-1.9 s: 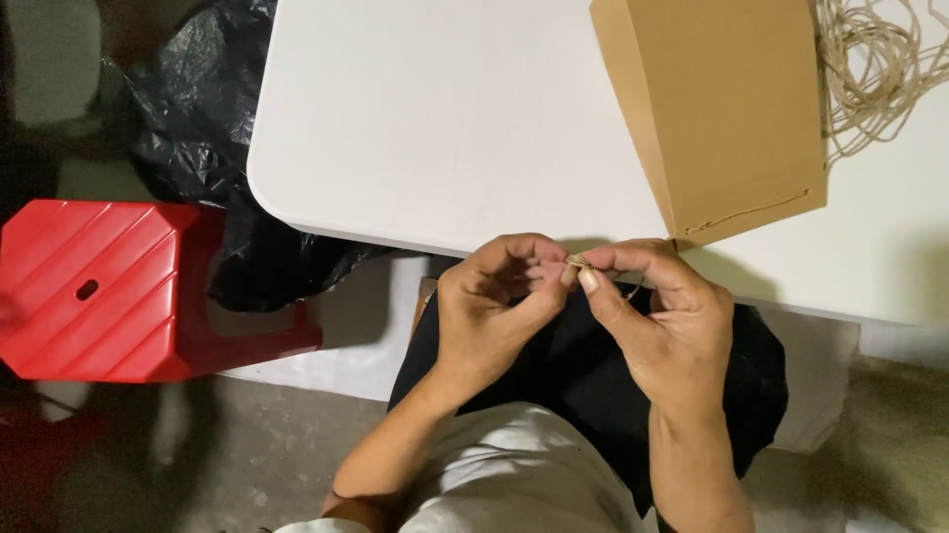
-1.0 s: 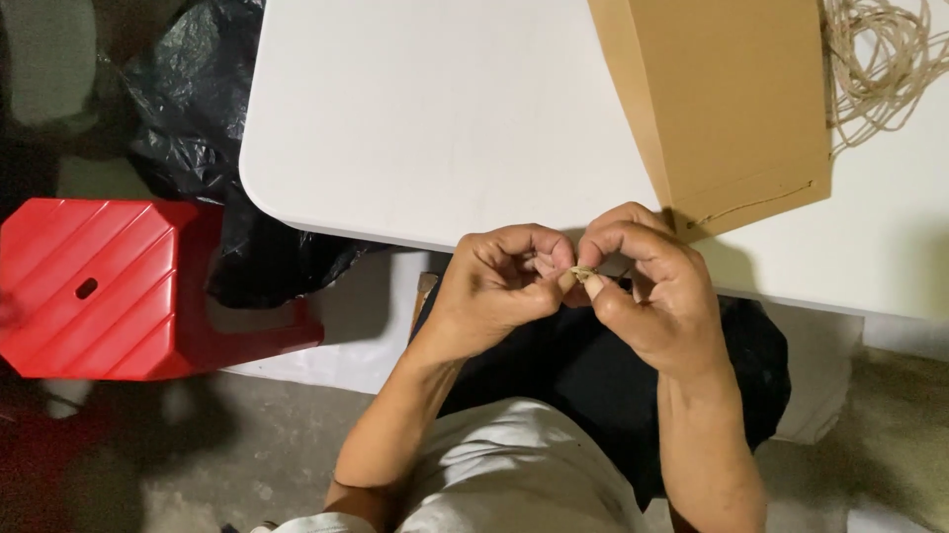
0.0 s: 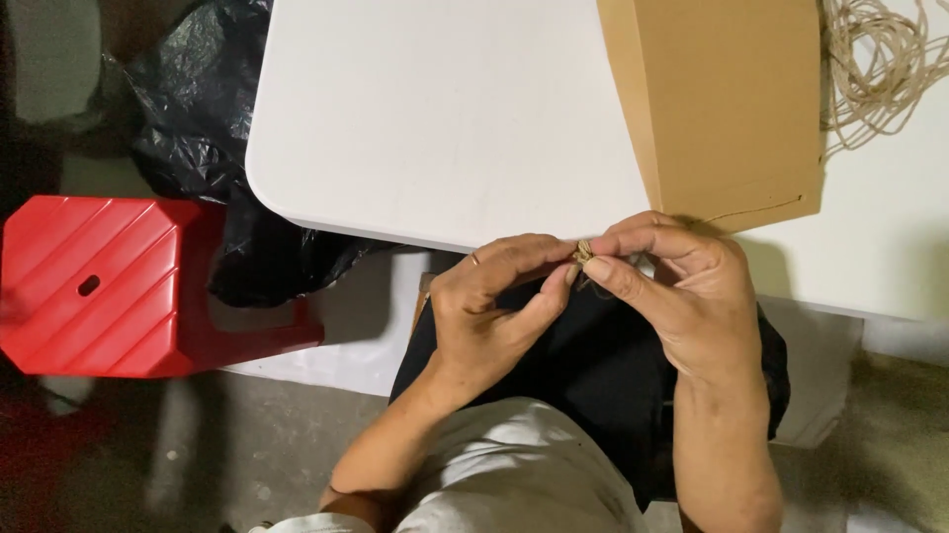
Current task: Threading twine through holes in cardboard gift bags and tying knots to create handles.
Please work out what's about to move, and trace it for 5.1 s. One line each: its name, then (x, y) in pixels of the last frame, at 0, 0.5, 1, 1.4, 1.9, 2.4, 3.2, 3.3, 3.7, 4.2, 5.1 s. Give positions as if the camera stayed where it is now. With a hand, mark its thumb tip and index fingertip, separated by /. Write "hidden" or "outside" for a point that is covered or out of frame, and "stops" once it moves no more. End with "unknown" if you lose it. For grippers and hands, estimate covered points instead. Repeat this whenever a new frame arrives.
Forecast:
brown cardboard gift bag: (719, 96) (719, 96) (719, 96) (719, 96) (719, 96) (719, 96) (715, 79) (720, 82) (738, 84) (810, 235) (623, 383)
piece of twine: (583, 252) (578, 251) (565, 253) (554, 249) (558, 255) (564, 262) (590, 300) (592, 300) (671, 312) (761, 241) (731, 262)
left hand: (576, 272)/(570, 250) (576, 267)/(575, 258) (558, 257)/(554, 258) (547, 253)/(541, 256) (542, 255)/(534, 257) (563, 259)/(554, 256) (643, 217)/(691, 196) (654, 214)/(694, 194) (695, 206)/(718, 197) (712, 242)/(727, 227) (604, 237)/(607, 222)
right hand: (582, 269)/(594, 255) (577, 267)/(588, 252) (574, 268)/(578, 245) (565, 260)/(567, 245) (567, 259)/(566, 236) (574, 257)/(585, 247) (547, 347)/(547, 343) (543, 363)/(536, 354) (704, 393)/(672, 381) (903, 268)/(942, 269) (811, 286)/(815, 275)

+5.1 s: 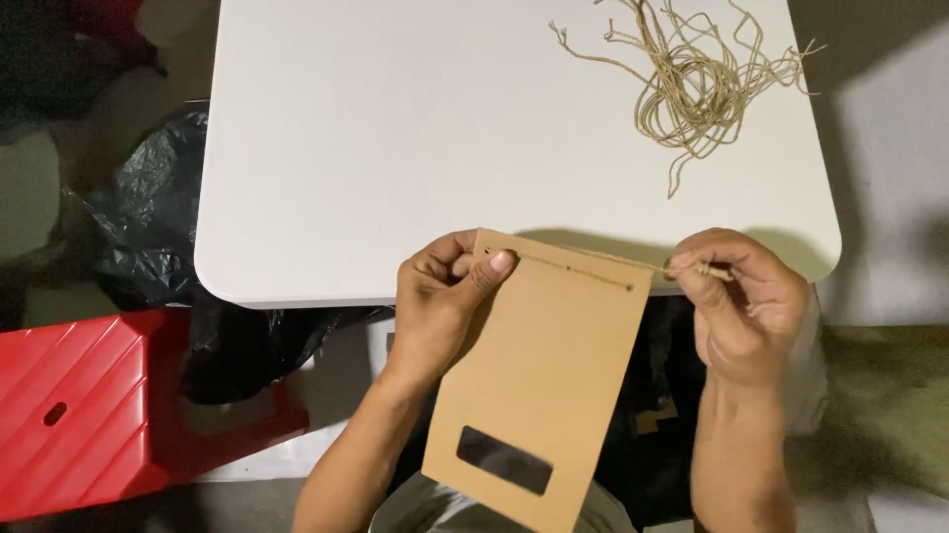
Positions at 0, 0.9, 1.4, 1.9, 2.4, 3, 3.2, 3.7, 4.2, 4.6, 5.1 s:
brown cardboard gift bag: (537, 378) (522, 397) (533, 394) (538, 396) (540, 396) (530, 393) (519, 392) (512, 377) (523, 345) (536, 298) (464, 187)
piece of twine: (623, 262) (580, 317) (573, 323) (569, 317) (569, 316) (566, 314) (561, 316) (598, 310) (636, 268) (664, 317) (527, 288)
left hand: (505, 261)/(510, 248) (502, 301)/(494, 297) (519, 313)/(516, 309) (524, 318)/(512, 305) (523, 321)/(513, 306) (489, 318)/(485, 298) (475, 320)/(468, 285) (460, 423)/(466, 334) (405, 350)/(425, 293) (389, 346)/(384, 237) (468, 289)/(432, 228)
right hand: (686, 269)/(687, 259) (601, 316)/(596, 316) (601, 332)/(598, 326) (596, 314)/(599, 320) (601, 313)/(586, 300) (649, 345)/(638, 299) (580, 411)/(574, 349) (631, 341)/(626, 275) (660, 304)/(647, 290) (668, 331)/(649, 297) (519, 313)/(522, 265)

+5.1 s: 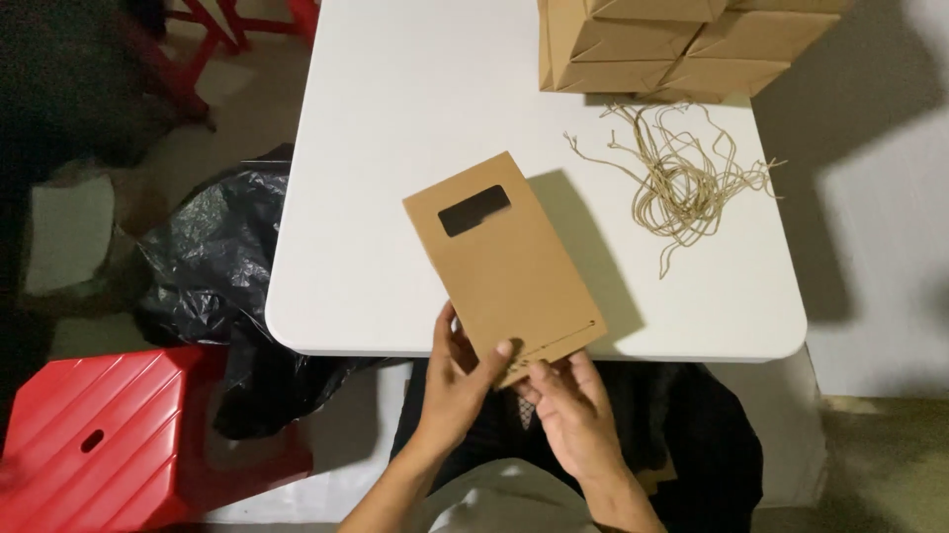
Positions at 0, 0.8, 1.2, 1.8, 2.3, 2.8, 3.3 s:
brown cardboard gift bag: (504, 269) outside outside outside outside outside hidden
piece of twine: (546, 348) (488, 41) (511, 30) (489, 32) (489, 32) hidden hidden
left hand: (499, 347)/(469, 293) (443, 28)/(447, 33) (456, 16)/(454, 14) (442, 13)/(440, 7) (483, 145)/(484, 134) (554, 272)/(567, 259) (408, 378)/(427, 380)
right hand: (539, 369)/(541, 328) (684, 330)/(669, 324) (688, 341)/(669, 327) (694, 334)/(674, 318) (687, 353)/(669, 330) (658, 423)/(673, 426) (616, 430)/(620, 430)

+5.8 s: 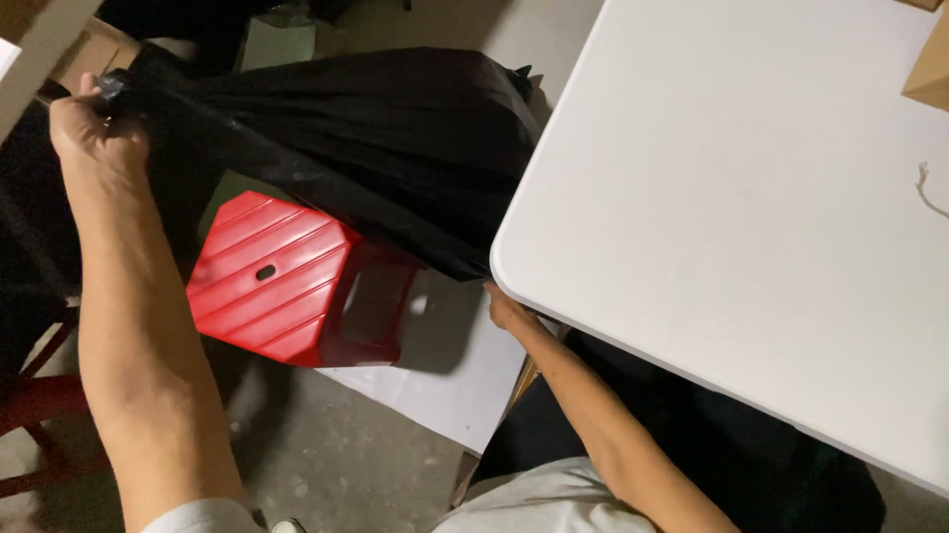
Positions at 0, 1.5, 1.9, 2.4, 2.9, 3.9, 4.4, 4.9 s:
brown cardboard gift bag: hidden (405, 295) (405, 295) (419, 296) (401, 344) (905, 386) (862, 380) (862, 380)
bundle of twine strands: (931, 192) (931, 192) (931, 192) (931, 192) (931, 192) (931, 192) (931, 192) outside
black plastic trash bag: (378, 148) (400, 246) (428, 329) (463, 289) (588, 317) stops
left hand: (96, 93)/(84, 69) (441, 515)/(448, 508) (365, 376)/(374, 359) (422, 298)/(421, 295) (412, 377)/(371, 354) (792, 328)/(783, 321) (778, 283)/(752, 245) (770, 281)/(782, 251)
right hand: (515, 313)/(503, 307) (378, 505)/(357, 521) (425, 452)/(430, 444) (566, 396)/(577, 392) (660, 459)/(640, 432) outside outside outside

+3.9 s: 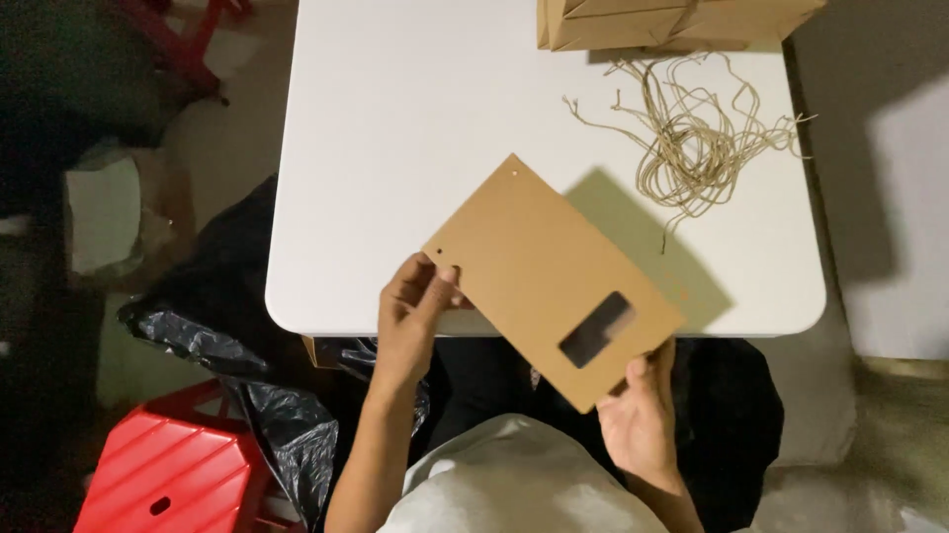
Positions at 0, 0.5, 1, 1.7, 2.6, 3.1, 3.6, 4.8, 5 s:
piece of twine: hidden hidden (638, 135) (557, 266) (524, 331) (501, 374) (580, 400) (521, 369) (521, 367)
bundle of twine strands: (692, 148) (692, 148) (695, 142) (656, 185) (689, 136) (680, 153) stops
left hand: (450, 275)/(453, 270) (457, 240)/(435, 217) (447, 241)/(439, 216) (511, 299)/(520, 287) unknown
right hand: (643, 358)/(643, 303) (738, 259)/(743, 247) (681, 168)/(676, 160) (639, 226)/(631, 214) (672, 168)/(660, 162) (664, 243)/(659, 223) (635, 424)/(623, 407) (539, 406)/(519, 393) (525, 363)/(529, 358)

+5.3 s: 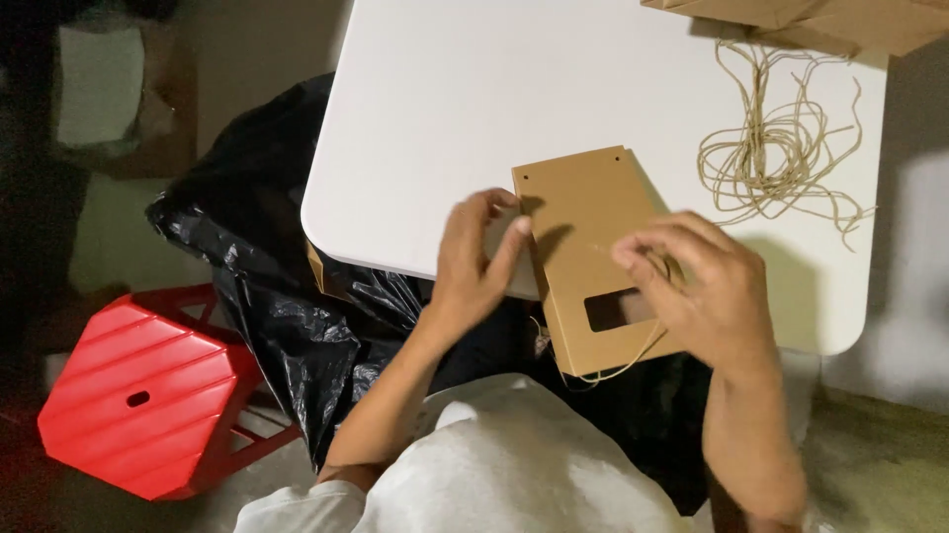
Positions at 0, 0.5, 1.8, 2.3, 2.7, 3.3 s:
brown cardboard gift bag: (593, 259) (597, 284) (588, 336) (587, 340) (585, 343) (576, 350)
piece of twine: (649, 338) (652, 338) (617, 351) stops
left hand: (529, 229)/(519, 214) (541, 203)/(536, 202) (588, 299)/(596, 275) (591, 299)/(602, 270) (595, 297)/(599, 280) (592, 295)/(606, 272)
right hand: (617, 258)/(625, 251) (599, 224)/(602, 217) (641, 276)/(638, 273) (643, 279)/(643, 275) (633, 274)/(633, 267) (600, 282)/(625, 283)

